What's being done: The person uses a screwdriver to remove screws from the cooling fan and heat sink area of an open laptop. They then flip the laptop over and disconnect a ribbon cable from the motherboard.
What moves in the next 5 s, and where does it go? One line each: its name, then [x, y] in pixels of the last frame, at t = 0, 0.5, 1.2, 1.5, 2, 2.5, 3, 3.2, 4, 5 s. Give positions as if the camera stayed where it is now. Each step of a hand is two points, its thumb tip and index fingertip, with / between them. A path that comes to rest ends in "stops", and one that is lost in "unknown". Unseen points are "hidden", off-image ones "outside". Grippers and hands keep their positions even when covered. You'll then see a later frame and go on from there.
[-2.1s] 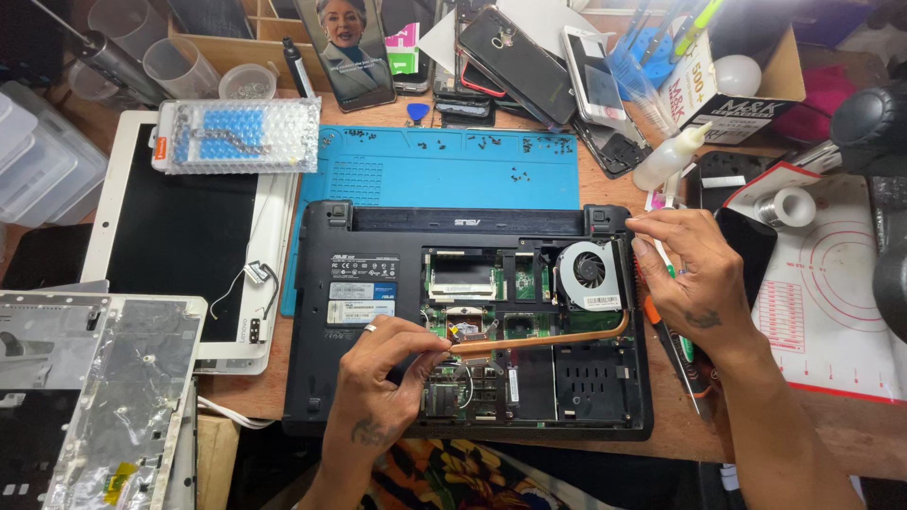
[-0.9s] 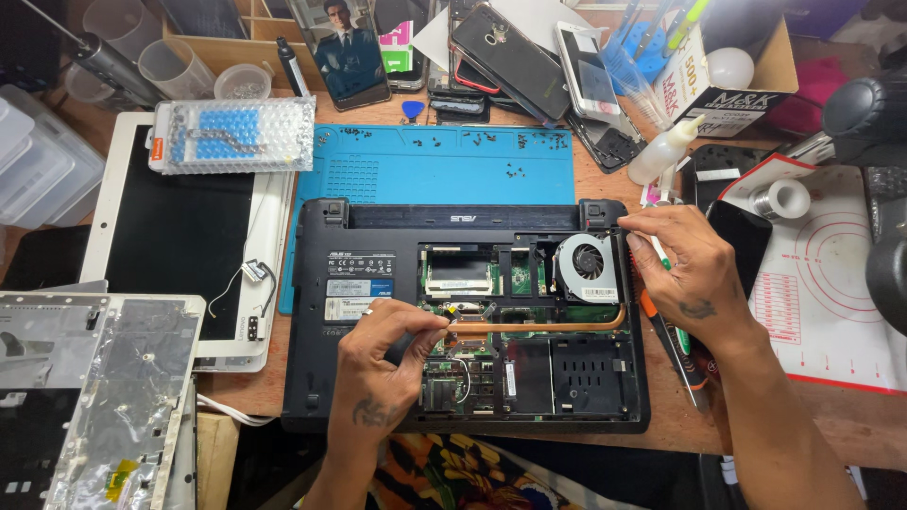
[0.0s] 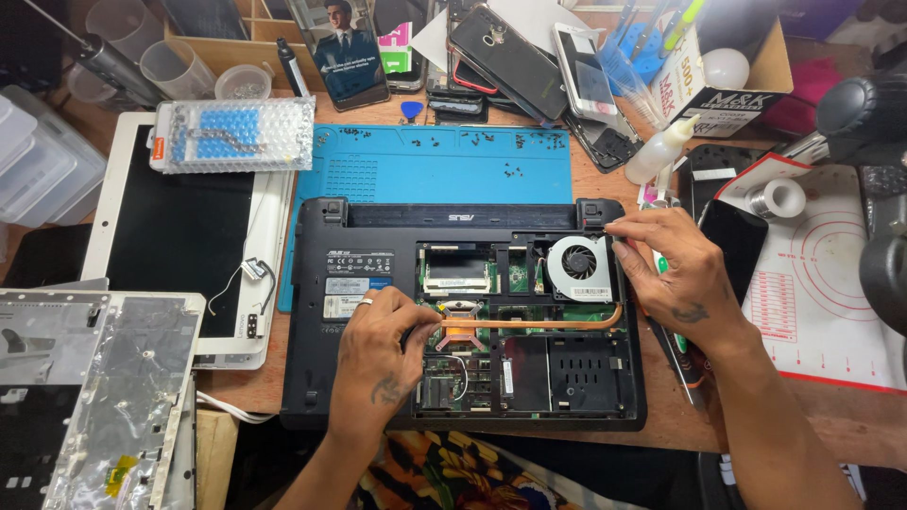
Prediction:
cooling fan and copper heat sink assembly: [546, 324] [545, 322] [545, 326] [543, 325] [541, 324] [547, 324] [558, 328] [559, 326] stops
left hand: [433, 323]/[434, 321] [438, 324]/[433, 320] [438, 326]/[433, 322] [440, 325]/[433, 321] [517, 292]/[508, 290] [542, 286]/[534, 270] [535, 283]/[537, 283] [534, 288]/[540, 283] [535, 280]/[540, 282] [553, 260]/[550, 267]
right hand: [617, 246]/[615, 227] [593, 278]/[584, 258] [564, 304]/[554, 291] [561, 288]/[556, 270] [554, 291]/[538, 278] [557, 280]/[555, 266] [665, 228]/[673, 224] [680, 219]/[691, 213] [658, 232]/[664, 226] [624, 256]/[632, 239]

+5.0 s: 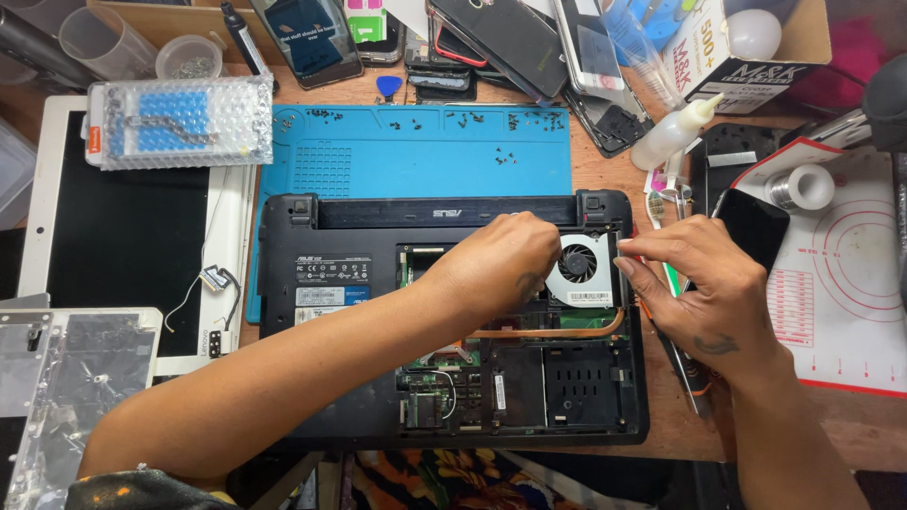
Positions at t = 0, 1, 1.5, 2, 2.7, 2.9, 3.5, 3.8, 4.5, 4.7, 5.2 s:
cooling fan and copper heat sink assembly: [553, 333] [552, 335] [551, 337] [538, 340] [534, 338] [532, 337] [546, 342] [549, 341] [544, 339] [545, 340] [538, 336]
left hand: [541, 264]/[538, 272] [521, 288]/[531, 275] [532, 287]/[537, 279] [533, 286]/[527, 278] [516, 280]/[526, 274] [510, 292]/[520, 284] [528, 292]/[518, 276] [526, 290]/[519, 280] [523, 293]/[517, 282] [523, 293]/[521, 282] [515, 274]/[515, 269]
right hand: [618, 264]/[629, 247] [618, 261]/[627, 244] [588, 306]/[586, 286] [553, 322]/[541, 299] [542, 329]/[535, 299] [542, 326]/[535, 297] [551, 302]/[582, 305] [547, 304]/[570, 306] [545, 303]/[563, 302] [546, 303]/[560, 294] [564, 278]/[589, 282]

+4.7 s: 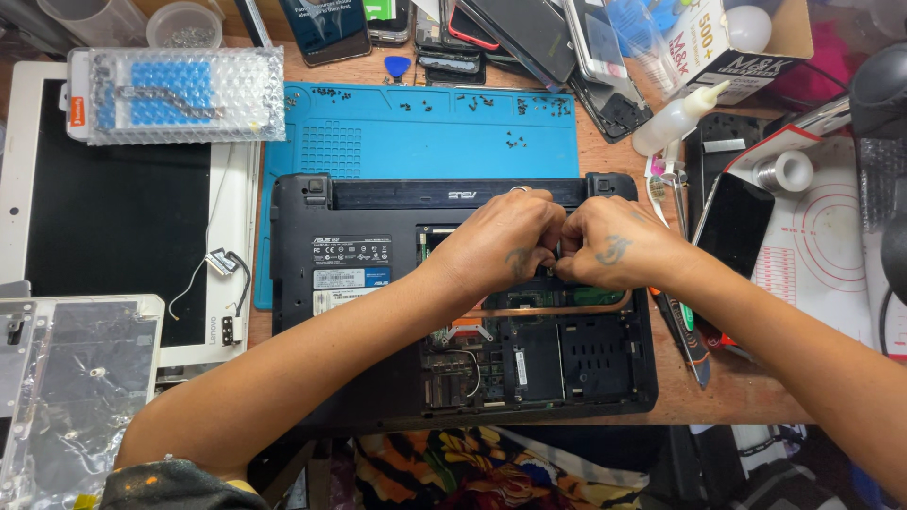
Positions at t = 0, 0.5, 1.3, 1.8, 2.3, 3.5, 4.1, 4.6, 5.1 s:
red-handled screwdriver: hidden hidden hidden hidden [686, 202] [701, 207] [651, 167] [646, 169] [676, 174]
left hand: [548, 260]/[546, 249] [542, 240]/[543, 236] [519, 306]/[509, 204] [493, 307]/[499, 232] [473, 308]/[465, 296] [450, 291]/[454, 287] [426, 316]/[426, 308] [431, 306]/[433, 301] [494, 223]/[491, 217]
right hand: [565, 271]/[578, 263] [587, 245]/[609, 249] [681, 196]/[686, 182] [680, 201]/[681, 187] [697, 205]/[701, 185] [698, 196]/[697, 188] [647, 163]/[692, 144] [646, 173]/[685, 162] [678, 173]/[721, 167]

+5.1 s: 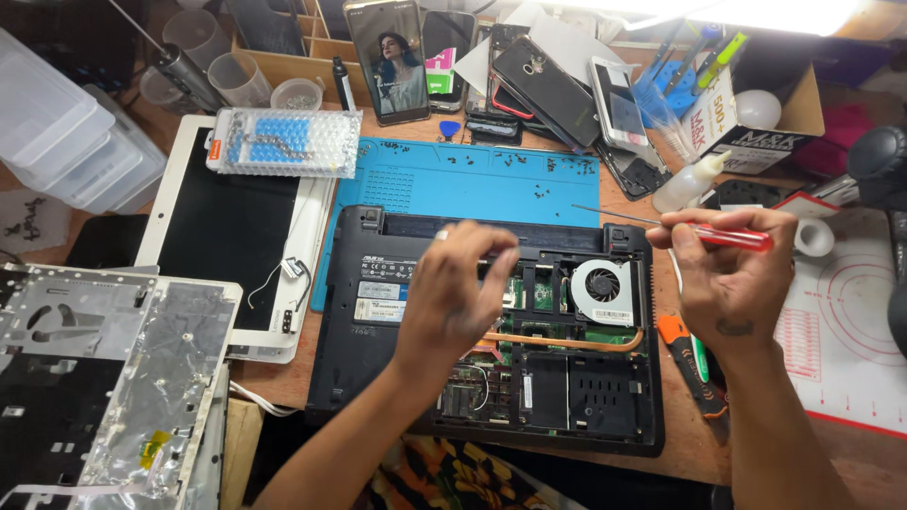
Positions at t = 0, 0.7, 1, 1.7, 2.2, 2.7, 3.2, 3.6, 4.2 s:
red-handled screwdriver: [683, 228] [730, 217] [737, 217] [736, 219] [742, 214] [764, 216] [772, 220] [784, 223] [796, 218]
left hand: [510, 256]/[509, 252] [557, 211]/[553, 205] [562, 216]/[561, 206] [560, 206]/[554, 198] [586, 202]/[581, 185] [603, 219]/[604, 201] [592, 225]/[604, 216] [581, 233]/[605, 223] [622, 249]/[641, 237]
right hand: [685, 227]/[725, 224] [726, 218]/[773, 217] [737, 217]/[784, 217] [744, 215]/[791, 211] [762, 205]/[807, 201] [783, 206]/[828, 204] [790, 211]/[829, 206] [801, 217]/[846, 209] [808, 215]/[841, 206]

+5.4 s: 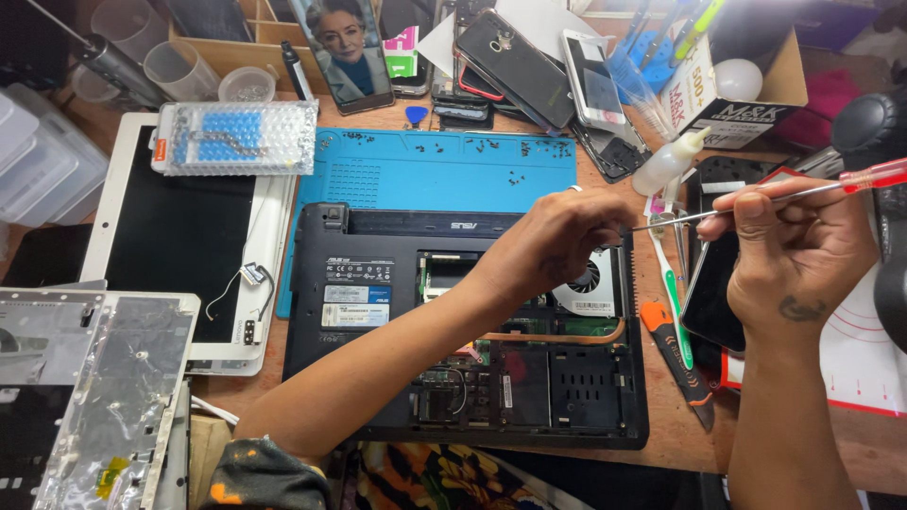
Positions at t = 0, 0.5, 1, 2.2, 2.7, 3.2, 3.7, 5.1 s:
red-handled screwdriver: [779, 198] [772, 191] [718, 204] [706, 217] [691, 213] [689, 210] [686, 191] [689, 214]
left hand: [606, 235]/[629, 219] [605, 245]/[646, 220] [582, 266]/[631, 222] [556, 219]/[580, 200] [660, 244]/[665, 211] [689, 233]/[679, 193] [688, 208]/[691, 178] [470, 279]/[465, 282]
right hand: [743, 189]/[761, 198] [698, 198]/[723, 215] [660, 214]/[674, 218] [640, 227]/[656, 219] [635, 225]/[648, 228] [643, 231]/[647, 238] [632, 225]/[641, 209] [690, 206]/[758, 173]

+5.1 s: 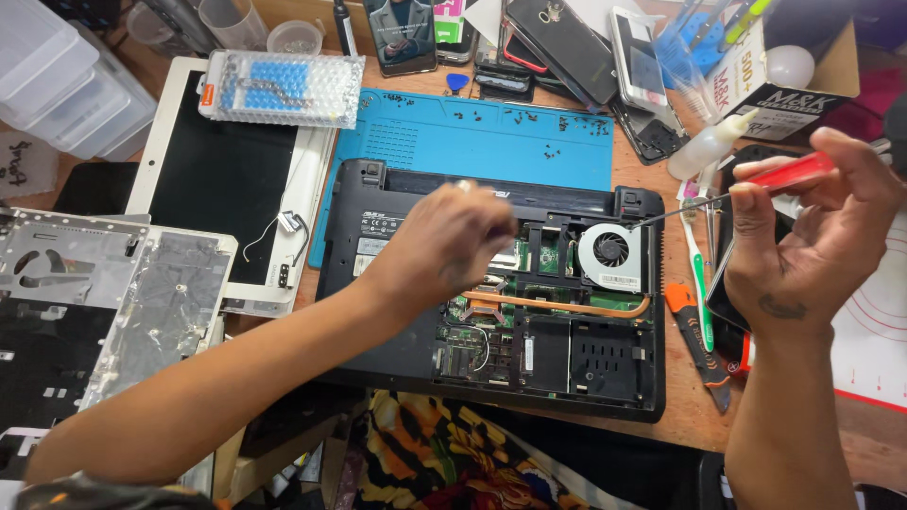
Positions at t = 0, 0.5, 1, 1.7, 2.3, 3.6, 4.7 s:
red-handled screwdriver: [737, 193] [752, 204] [699, 228] [693, 236] [720, 231] [719, 224] [707, 235]
left hand: [505, 241]/[499, 244] [459, 307]/[488, 278] [460, 302]/[482, 268] [468, 302]/[490, 271] [461, 309]/[488, 265] [465, 310]/[488, 269] [468, 320]/[487, 270]
right hand: [739, 184]/[816, 154] [817, 221]/[797, 216] [737, 235]/[738, 230] [740, 240]/[744, 227] [758, 233]/[774, 223] [740, 214]/[775, 209] [756, 232]/[746, 231]

